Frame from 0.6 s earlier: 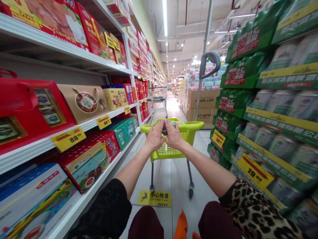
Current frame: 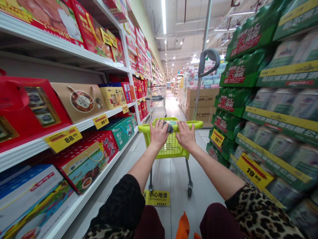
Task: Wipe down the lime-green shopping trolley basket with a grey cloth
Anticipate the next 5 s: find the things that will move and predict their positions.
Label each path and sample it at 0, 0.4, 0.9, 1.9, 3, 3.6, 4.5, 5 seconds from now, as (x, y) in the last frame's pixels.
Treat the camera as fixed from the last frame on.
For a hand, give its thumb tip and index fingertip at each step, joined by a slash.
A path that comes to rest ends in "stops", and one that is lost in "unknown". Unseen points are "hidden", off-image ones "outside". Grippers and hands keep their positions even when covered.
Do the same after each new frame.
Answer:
grey cloth: (169, 128) (154, 127) (146, 128) (147, 127) (171, 122) stops
left hand: (168, 131)/(169, 124) (154, 131)/(154, 123) (145, 132)/(146, 123) (144, 131)/(149, 123) (176, 131)/(181, 124) (173, 128)/(177, 120) (179, 131)/(185, 124) (176, 130)/(182, 122)
right hand: (177, 132)/(177, 122) (176, 133)/(178, 123) (176, 135)/(176, 124) (181, 135)/(181, 123) (185, 136)/(185, 123) (186, 136)/(185, 124) (189, 135)/(186, 124) (188, 135)/(185, 124)

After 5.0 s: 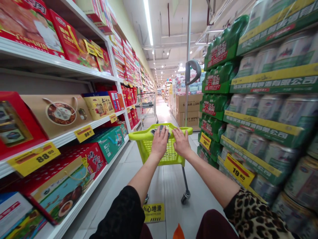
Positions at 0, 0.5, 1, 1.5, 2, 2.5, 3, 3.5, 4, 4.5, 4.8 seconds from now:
grey cloth: (159, 131) (156, 134) (161, 134) (152, 137) (180, 131) (178, 131) (169, 134) (175, 132) (177, 131) (165, 133) (178, 131)
left hand: (163, 138)/(168, 130) (152, 138)/(157, 128) (160, 143)/(157, 126) (153, 146)/(148, 128) (154, 145)/(151, 130) (161, 146)/(159, 130) (162, 146)/(159, 130) (154, 146)/(152, 130) (152, 146)/(153, 130) (156, 146)/(155, 131) (145, 145)/(147, 132)
right hand: (176, 142)/(172, 131) (176, 142)/(173, 131) (163, 143)/(160, 131) (156, 138)/(152, 133) (181, 136)/(178, 128) (177, 132)/(176, 127) (168, 138)/(166, 131) (174, 135)/(172, 126) (178, 135)/(175, 128) (165, 137)/(161, 130) (179, 134)/(176, 127)

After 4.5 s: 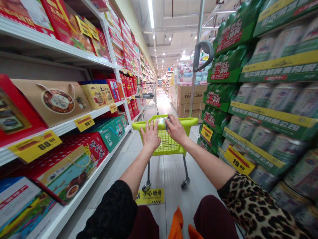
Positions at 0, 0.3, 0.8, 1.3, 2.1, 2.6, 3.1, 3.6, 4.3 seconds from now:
grey cloth: (167, 123) (181, 122) (161, 123) (169, 122) (173, 122) (175, 123) (187, 123) (195, 125) (190, 123)
left hand: (158, 136)/(157, 121) (147, 135)/(149, 122) (148, 137)/(147, 122) (158, 138)/(156, 124) (167, 139)/(165, 124) (173, 141)/(169, 125) (174, 143)/(171, 127) (175, 143)/(171, 128) (176, 147)/(176, 130)
right hand: (167, 127)/(164, 120) (182, 124)/(179, 117) (162, 127)/(159, 121) (169, 126)/(166, 118) (173, 126)/(170, 119) (177, 126)/(172, 120) (188, 126)/(183, 119) (195, 127)/(192, 119) (189, 132)/(184, 126)

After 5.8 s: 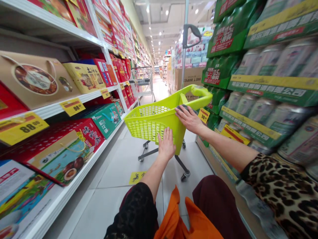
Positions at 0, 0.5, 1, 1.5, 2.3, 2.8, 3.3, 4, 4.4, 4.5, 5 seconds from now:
grey cloth: (183, 108) (182, 119) (181, 126) (184, 112) (187, 106) (193, 103) (189, 100) (186, 102) (186, 102) (186, 103) (184, 106)
left hand: (174, 144)/(171, 130) (177, 143)/(173, 129) (177, 145)/(174, 131) (177, 141)/(173, 128) (184, 159)/(181, 143) unknown
right hand: (182, 120)/(174, 115) (183, 128)/(176, 123) (182, 135)/(176, 131) (185, 122)/(177, 118) (188, 116)/(181, 111) (193, 113)/(186, 107) (189, 110)/(182, 104) (186, 112)/(179, 106) (186, 112)/(179, 107) (186, 111)/(179, 105) (187, 115)/(180, 110)

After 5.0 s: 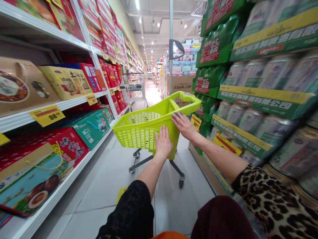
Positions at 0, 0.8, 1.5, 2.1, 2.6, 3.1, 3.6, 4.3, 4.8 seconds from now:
lime-green shopping trolley: (152, 128) (153, 125) (151, 125) (147, 129) (144, 130) (154, 130) (158, 130) (156, 129) (155, 129)
grey cloth: (176, 116) (184, 101) hidden hidden hidden hidden hidden hidden hidden
left hand: (171, 142)/(167, 128) (163, 129)/(158, 115) (162, 136)/(157, 121) (159, 142)/(156, 124) (144, 146)/(144, 127) (150, 146)/(150, 128) (154, 145)/(154, 128) (145, 147)/(146, 128) (139, 149)/(141, 131)
right hand: (179, 125)/(172, 120) (184, 106)/(179, 99) (184, 107)/(182, 100) (177, 111)/(175, 107) (169, 114)/(170, 114) (167, 124)/(163, 116) (173, 122)/(171, 116) (163, 125)/(160, 120) (164, 124)/(161, 119)

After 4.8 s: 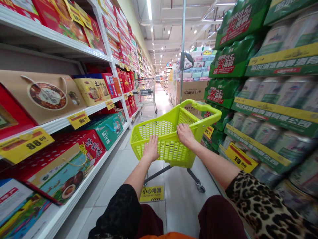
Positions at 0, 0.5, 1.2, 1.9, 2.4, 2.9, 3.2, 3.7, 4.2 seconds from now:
grey cloth: hidden hidden (166, 137) (174, 139) (151, 143) (140, 149) (141, 147) (144, 146) (152, 145)
left hand: (156, 154)/(158, 137) (153, 154)/(155, 138) (166, 146)/(166, 130) (173, 141)/(174, 132) (165, 145)/(163, 137) (139, 149)/(139, 141) (141, 147)/(139, 139) (144, 146)/(143, 138) (151, 145)/(151, 137)
right hand: (179, 132)/(176, 126) (177, 132)/(174, 127) (167, 142)/(164, 126) (176, 142)/(175, 130) (174, 146)/(174, 133) (175, 146)/(173, 133) (173, 147)/(173, 134) (177, 146)/(175, 133) (178, 146)/(176, 133)

